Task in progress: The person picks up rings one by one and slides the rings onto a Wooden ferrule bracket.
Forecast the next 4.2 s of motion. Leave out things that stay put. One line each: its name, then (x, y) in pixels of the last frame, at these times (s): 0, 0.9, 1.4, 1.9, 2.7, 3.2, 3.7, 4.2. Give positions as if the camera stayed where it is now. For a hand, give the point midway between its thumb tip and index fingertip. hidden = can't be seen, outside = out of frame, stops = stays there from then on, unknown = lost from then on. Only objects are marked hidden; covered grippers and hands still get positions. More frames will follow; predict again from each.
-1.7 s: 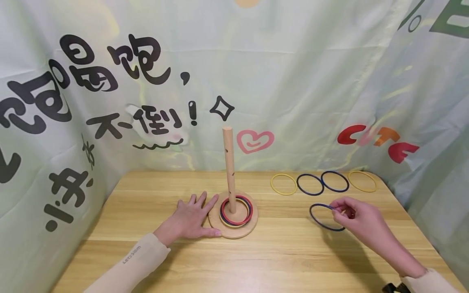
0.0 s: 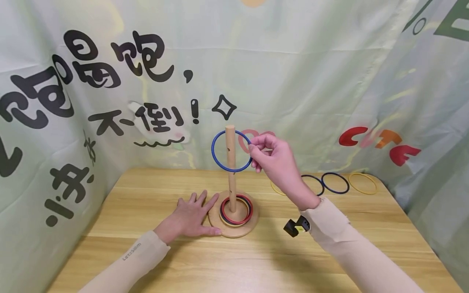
blue plastic ring: (232, 151) (235, 203) (237, 209) stops
yellow plastic ring: (281, 186) (281, 186) (281, 186) (281, 186) (281, 195) (276, 215) (246, 214) (234, 158)
right hand: (252, 148) (251, 197) (256, 202) (287, 195) (283, 208) (279, 224) (263, 203) (256, 151)

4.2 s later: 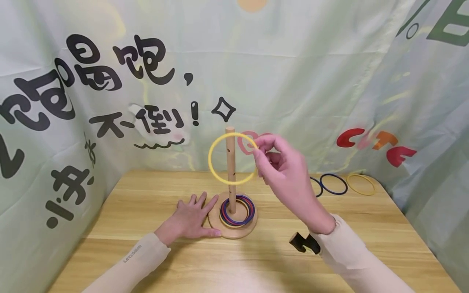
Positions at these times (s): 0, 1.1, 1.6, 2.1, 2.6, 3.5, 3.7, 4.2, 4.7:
yellow plastic ring: (234, 159) (235, 197) (237, 209) stops
blue plastic ring: (313, 187) (313, 187) (313, 187) (313, 187) (310, 187) (285, 215) (278, 233) (249, 202) (234, 144)
right hand: (256, 152) (253, 192) (254, 203) (294, 192) (312, 199) (289, 221) (280, 225) (266, 192) (257, 144)

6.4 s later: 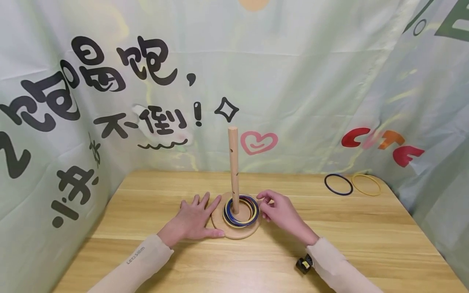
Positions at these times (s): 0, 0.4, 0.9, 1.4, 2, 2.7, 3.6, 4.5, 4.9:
yellow plastic ring: (366, 185) (366, 185) (366, 185) (367, 185) (364, 202) (312, 223) (242, 150) (235, 179) (238, 197)
right hand: (263, 203) (302, 196) (357, 191) (370, 195) (366, 207) (322, 210) (266, 143) (253, 174) (256, 191)

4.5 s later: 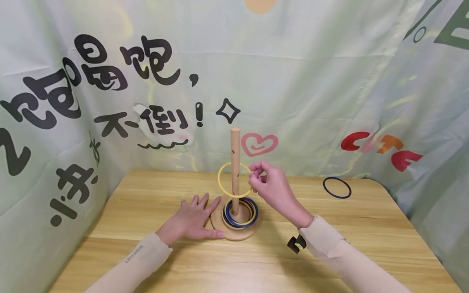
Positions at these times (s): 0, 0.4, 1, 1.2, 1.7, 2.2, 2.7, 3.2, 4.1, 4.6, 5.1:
yellow plastic ring: (236, 180) (238, 198) (240, 209) stops
blue plastic ring: (337, 187) (337, 187) (337, 187) (337, 187) (337, 187) (336, 187) (336, 191) (324, 197) (290, 224) (262, 177) (239, 146)
right hand: (254, 175) (257, 193) (262, 200) (276, 199) (324, 190) (340, 195) (337, 200) (327, 206) (299, 210) (284, 166) (261, 138)

